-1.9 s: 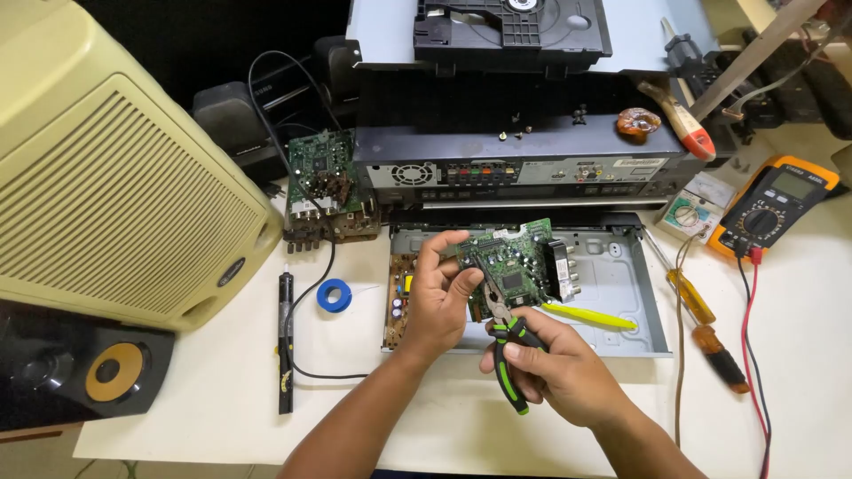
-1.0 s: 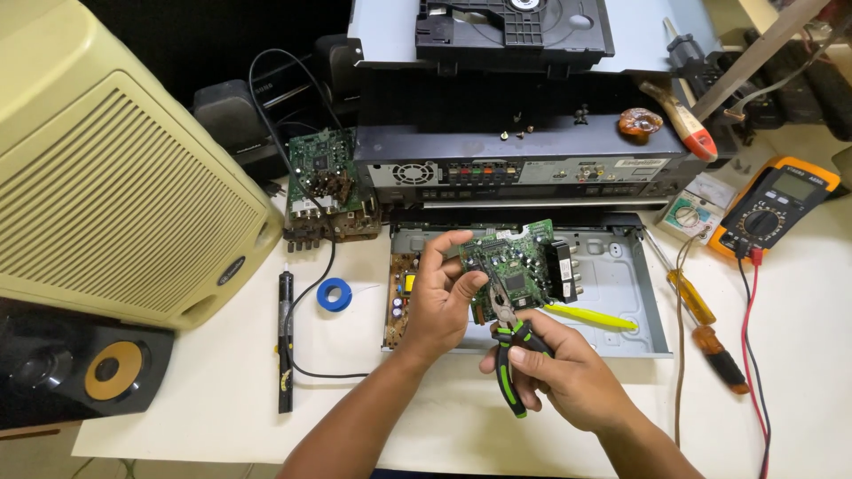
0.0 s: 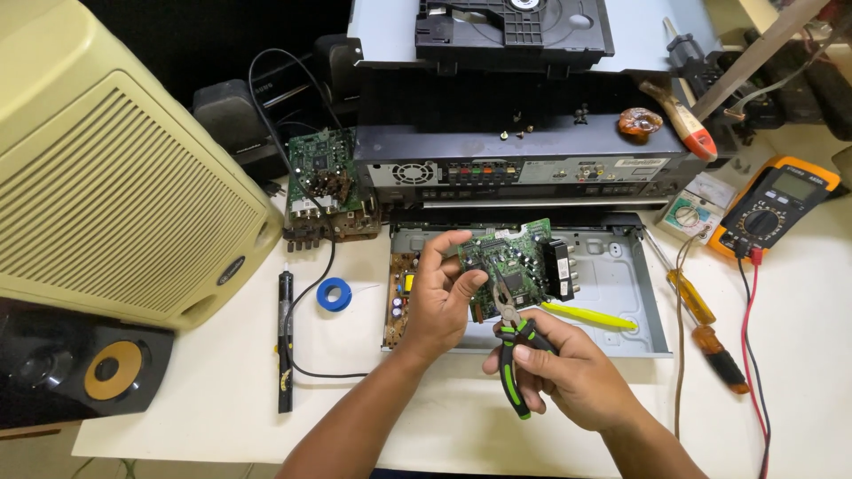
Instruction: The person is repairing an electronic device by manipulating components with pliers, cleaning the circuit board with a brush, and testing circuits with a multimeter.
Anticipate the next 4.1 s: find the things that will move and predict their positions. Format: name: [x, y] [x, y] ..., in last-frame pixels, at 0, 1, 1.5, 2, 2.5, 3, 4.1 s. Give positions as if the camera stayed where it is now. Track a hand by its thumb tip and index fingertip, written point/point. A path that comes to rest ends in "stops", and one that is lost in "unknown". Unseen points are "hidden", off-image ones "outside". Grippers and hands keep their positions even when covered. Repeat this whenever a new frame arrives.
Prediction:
green and black needle-nose pliers: [514, 337] [513, 326] [510, 327] [522, 329] [532, 327] [531, 325] [527, 309]
right hand: [517, 350]/[502, 338] [514, 340]/[508, 334] [509, 341]/[496, 328] [525, 347]/[512, 337] [531, 342]/[520, 334] [532, 339]/[520, 333] [524, 320]/[508, 313]

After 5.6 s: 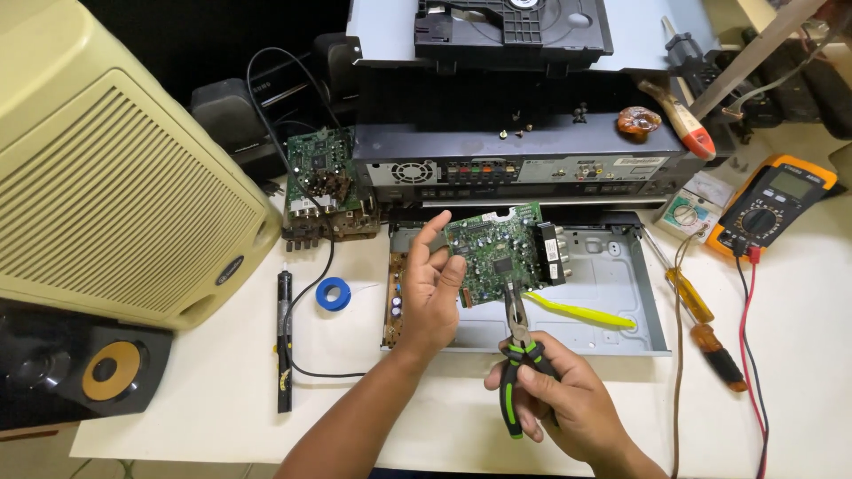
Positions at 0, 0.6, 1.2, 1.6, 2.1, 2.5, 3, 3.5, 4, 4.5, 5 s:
green and black needle-nose pliers: [520, 353] [514, 351] [514, 350] [533, 360] [520, 375] [529, 370] [539, 365] [540, 364] [540, 362] [551, 364] [550, 362]
left hand: [457, 256]/[447, 214] [463, 261]/[456, 219] [480, 273]/[463, 226] [468, 266]/[452, 224] [466, 263]/[444, 222] [461, 260]/[440, 220] stops
right hand: [523, 368]/[505, 352] [516, 366]/[501, 353] [514, 363]/[502, 355] [533, 374]/[516, 363] [522, 389]/[506, 367] [532, 386]/[512, 371] [539, 379]/[518, 362] [542, 377]/[521, 363] [541, 375]/[521, 362] [553, 376]/[533, 361] [552, 375]/[532, 360]

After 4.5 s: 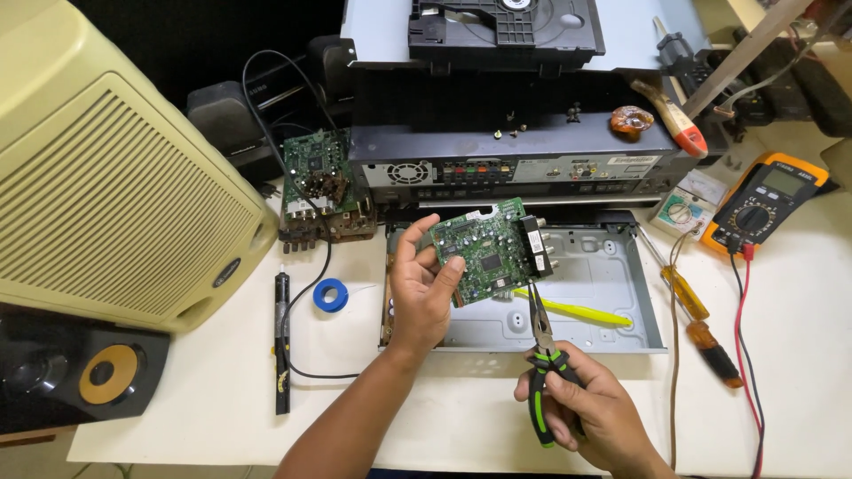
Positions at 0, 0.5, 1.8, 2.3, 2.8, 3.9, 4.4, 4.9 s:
green and black needle-nose pliers: [547, 363] [547, 361] [523, 369] [524, 362] [525, 356] [511, 372] stops
right hand: [549, 374]/[529, 360] [548, 373]/[529, 359] [522, 381]/[506, 368] [523, 374]/[507, 363] [524, 368]/[510, 359] [510, 386]/[500, 375] stops

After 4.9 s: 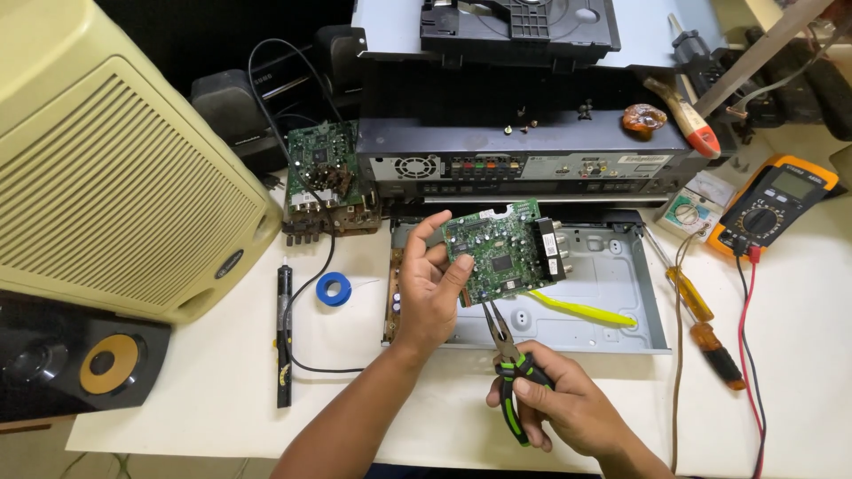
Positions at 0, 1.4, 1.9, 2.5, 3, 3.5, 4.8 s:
green and black needle-nose pliers: [511, 369] [516, 372] [524, 354] [530, 339] [527, 326] [528, 326] [531, 336]
left hand: [467, 256]/[450, 215] [456, 254]/[449, 217] [460, 254]/[451, 215] [474, 261]/[461, 224] stops
right hand: [514, 382]/[504, 375] [517, 384]/[506, 374] [525, 367]/[510, 358] [532, 354]/[513, 340] [529, 338]/[512, 326] [530, 337]/[513, 325] [533, 350]/[515, 335]

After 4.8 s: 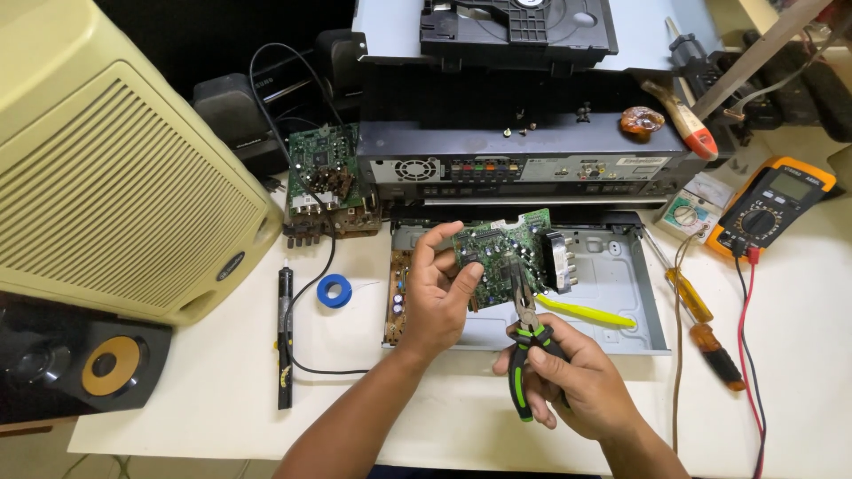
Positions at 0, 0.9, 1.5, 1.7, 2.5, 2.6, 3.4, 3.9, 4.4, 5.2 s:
green and black needle-nose pliers: [531, 337] [528, 319] [523, 340] [519, 343] [622, 351] [621, 349] [670, 319] [724, 175] [692, 163] [706, 152]
right hand: [533, 351]/[515, 336] [530, 330]/[517, 327] [526, 353]/[508, 343] [522, 356]/[505, 346] [623, 361]/[603, 342] [622, 355]/[603, 340] [656, 362]/[676, 301] [712, 200]/[734, 180] [675, 169]/[698, 138] [676, 170]/[680, 172]

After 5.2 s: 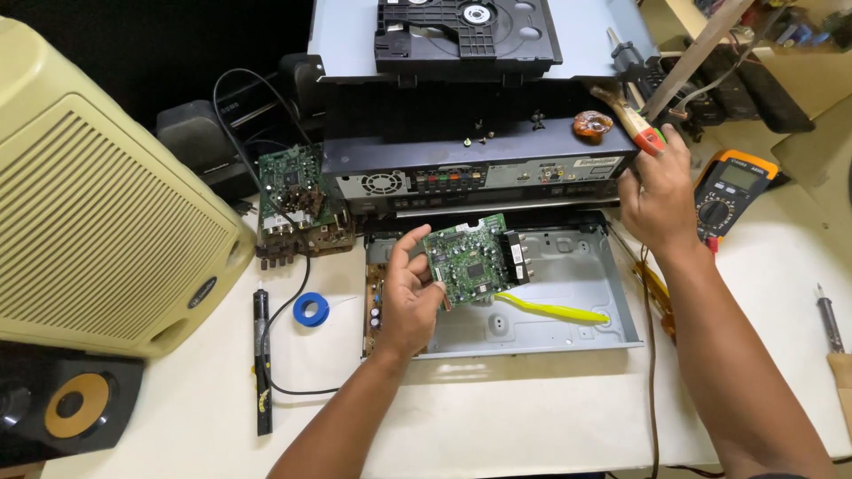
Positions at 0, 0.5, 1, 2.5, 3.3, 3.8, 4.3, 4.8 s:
green circuit board with black connector block: [473, 259] [471, 259] [472, 262] [481, 254] [494, 268] [506, 252] [533, 223] [415, 242]
yellow-green toothbrush: [547, 310] [547, 310] [547, 310] [547, 310] [547, 310] [547, 310] [547, 310] [529, 306]
left hand: [437, 282]/[428, 229] [435, 282]/[426, 229] [438, 285]/[429, 231] [445, 279]/[430, 227] [440, 280]/[424, 227] [462, 284]/[449, 234] [430, 260]/[434, 242] [398, 252]/[393, 226]
right hand: [629, 171]/[633, 172] [655, 182]/[672, 150] [636, 84]/[657, 39] [636, 166]/[654, 138] [542, 262]/[526, 240] [558, 247]/[537, 234] [590, 245]/[583, 230] [550, 319]/[552, 304]

